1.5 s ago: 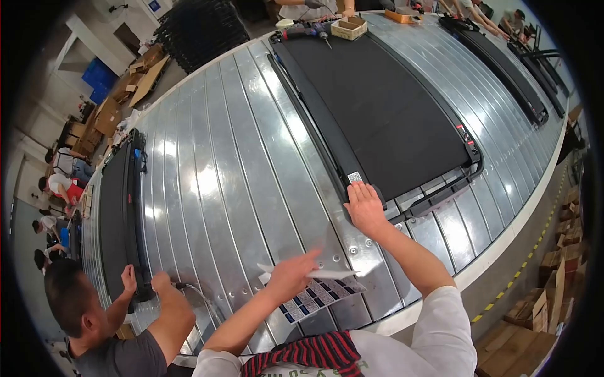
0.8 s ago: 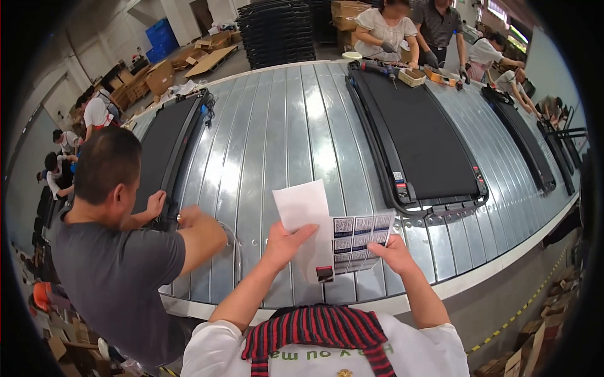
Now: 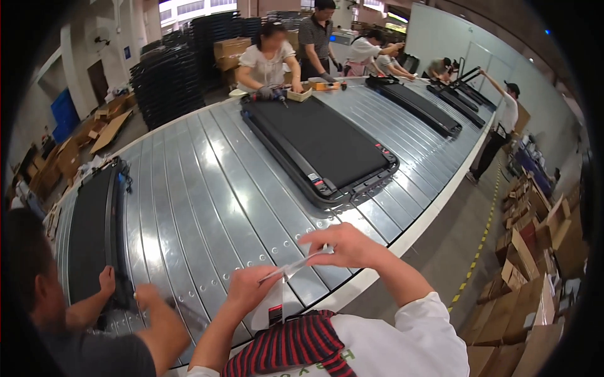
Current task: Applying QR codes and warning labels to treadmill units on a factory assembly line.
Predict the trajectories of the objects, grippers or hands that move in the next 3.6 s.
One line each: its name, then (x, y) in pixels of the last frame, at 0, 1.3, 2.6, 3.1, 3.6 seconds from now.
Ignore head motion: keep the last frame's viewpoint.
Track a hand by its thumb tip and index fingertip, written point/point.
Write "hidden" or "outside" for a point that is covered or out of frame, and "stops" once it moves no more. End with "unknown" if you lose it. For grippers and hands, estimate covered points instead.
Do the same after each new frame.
QR label sheet and white backing strips: (288, 281) (292, 282) (278, 300) (267, 313) (259, 319)
left hand: (279, 278)/(276, 272) (303, 345)/(283, 314) unknown
right hand: (311, 264)/(302, 239) (322, 263)/(315, 258) (299, 289)/(297, 285) (291, 302)/(285, 296) (281, 308)/(283, 305)

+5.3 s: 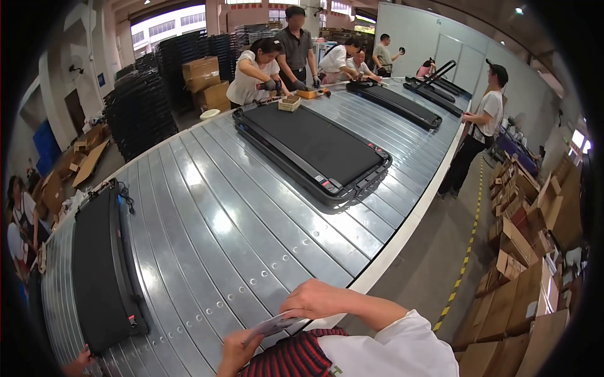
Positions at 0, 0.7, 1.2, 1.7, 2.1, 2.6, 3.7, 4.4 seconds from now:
QR label sheet and white backing strips: (272, 326) (254, 340) (272, 345) (257, 305) (255, 306) (205, 326) (191, 347) (184, 329)
red and black warning label: hidden hidden hidden (273, 355) (282, 354) (249, 364) hidden hidden
left hand: (264, 338)/(261, 333) (250, 349)/(247, 349) (260, 357)/(256, 353) (243, 325)/(242, 318) (246, 321)/(246, 315) (203, 342)/(209, 335) (200, 359)/(206, 359) (194, 350)/(192, 342)
right hand: (287, 318)/(288, 313) (264, 337)/(273, 332) (284, 342)/(290, 335) (345, 299)/(345, 282) (317, 318)/(308, 310) (263, 340)/(258, 334) (210, 364)/(211, 360) (203, 356)/(206, 355)

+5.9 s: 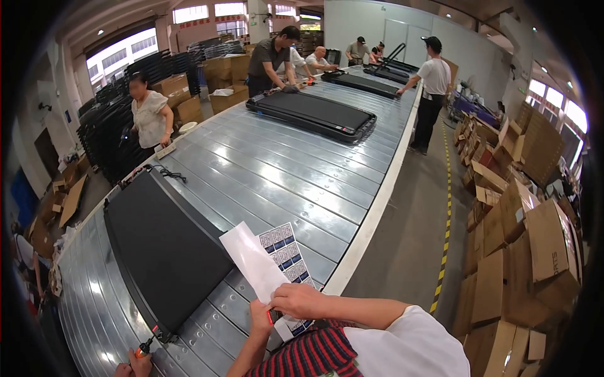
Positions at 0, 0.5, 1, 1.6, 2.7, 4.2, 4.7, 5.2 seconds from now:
QR label sheet and white backing strips: (269, 273) (264, 269) (281, 286) (241, 300) (238, 282) (239, 274) stops
red and black warning label: (274, 316) (282, 280) (291, 243) (234, 245) (229, 242) (225, 240) stops
left hand: (278, 299)/(278, 292) (273, 298)/(270, 296) (257, 306)/(258, 303) (229, 307)/(231, 308) (225, 283)/(226, 280) (226, 266)/(228, 265) stops
right hand: (279, 310)/(279, 306) (281, 313)/(277, 310) (295, 241)/(294, 239) (239, 239)/(241, 237) (229, 238)/(231, 239) stops

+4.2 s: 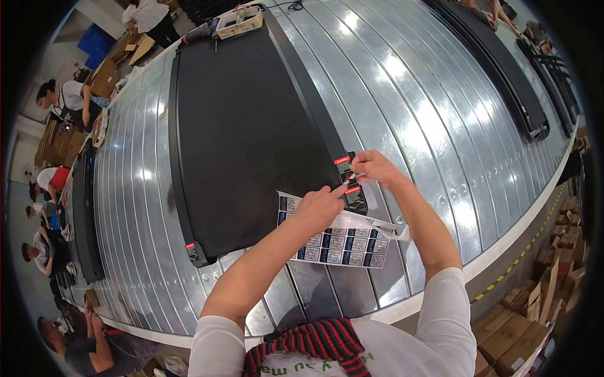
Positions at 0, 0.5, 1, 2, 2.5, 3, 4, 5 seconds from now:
QR label sheet and white backing strips: (338, 236) (337, 235) (337, 236) (339, 234) (339, 233) (339, 232) (337, 232) (175, 255)
red and black warning label: (345, 171) (347, 170) (348, 168) (349, 167) (350, 167) (351, 167) (353, 165) (359, 160)
left hand: (327, 212)/(330, 212) (326, 212)/(331, 211) (328, 214)/(333, 211) (332, 209)/(334, 208) (334, 208)/(336, 207) (337, 206)/(339, 205) (338, 207)/(341, 206) (167, 276)/(175, 262)
right hand: (351, 167)/(352, 168) (350, 165)/(353, 168) (354, 165)/(356, 167) (355, 165)/(358, 167) (357, 165)/(360, 167) (357, 167)/(362, 168) (362, 165)/(364, 167) (367, 168)/(377, 165)

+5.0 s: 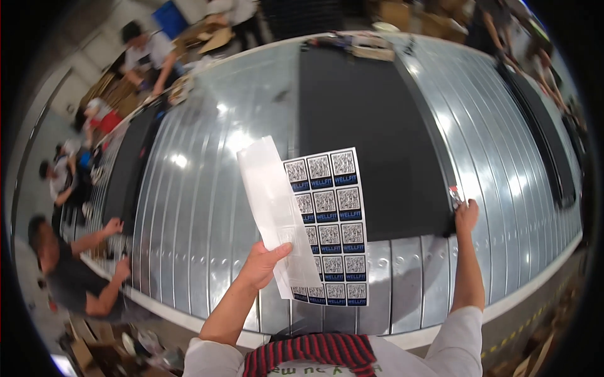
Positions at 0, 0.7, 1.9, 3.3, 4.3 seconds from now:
QR label sheet and white backing strips: (310, 226) (273, 248) (224, 265) (237, 268) (253, 265)
red and black warning label: (455, 195) (462, 180) stops
black U-shaped treadmill handlebar: hidden hidden (250, 26) (420, 217) (411, 234)
left hand: (294, 246)/(298, 236) (254, 264)/(263, 251) (227, 287)/(239, 278) (223, 285)/(227, 289) (232, 275)/(233, 257)
right hand: (460, 201)/(465, 202) (312, 263)/(306, 260) (235, 299)/(237, 285) (391, 225)/(387, 213) (310, 263)/(312, 247)

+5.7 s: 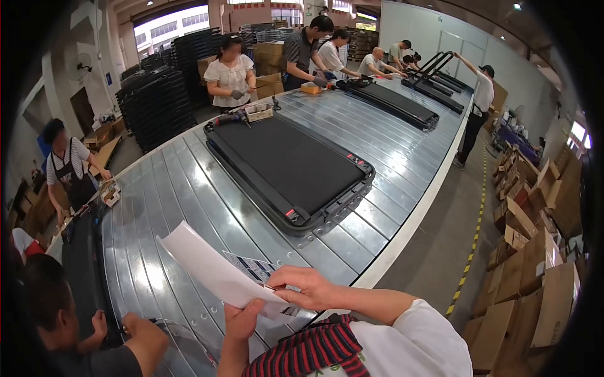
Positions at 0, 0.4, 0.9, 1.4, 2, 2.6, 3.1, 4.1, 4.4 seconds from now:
QR label sheet and white backing strips: (236, 276) (264, 272) (327, 246) (339, 225) (285, 277) (271, 262) (270, 253) (266, 245) (267, 246)
QR code sticker: hidden hidden (303, 248) (335, 230) (328, 192) (286, 209) stops
left hand: (259, 300)/(257, 285) (258, 291)/(254, 279) (307, 243)/(303, 237) (335, 226)/(331, 222) (284, 272)/(280, 271) (281, 254)/(284, 253) (279, 244)/(282, 244) (281, 235)/(283, 233) (279, 236)/(283, 234)
right hand: (278, 293)/(272, 286) (296, 274)/(293, 274) (316, 259)/(316, 252) (342, 223)/(340, 218) (333, 190)/(334, 192) (289, 206)/(291, 207) stops

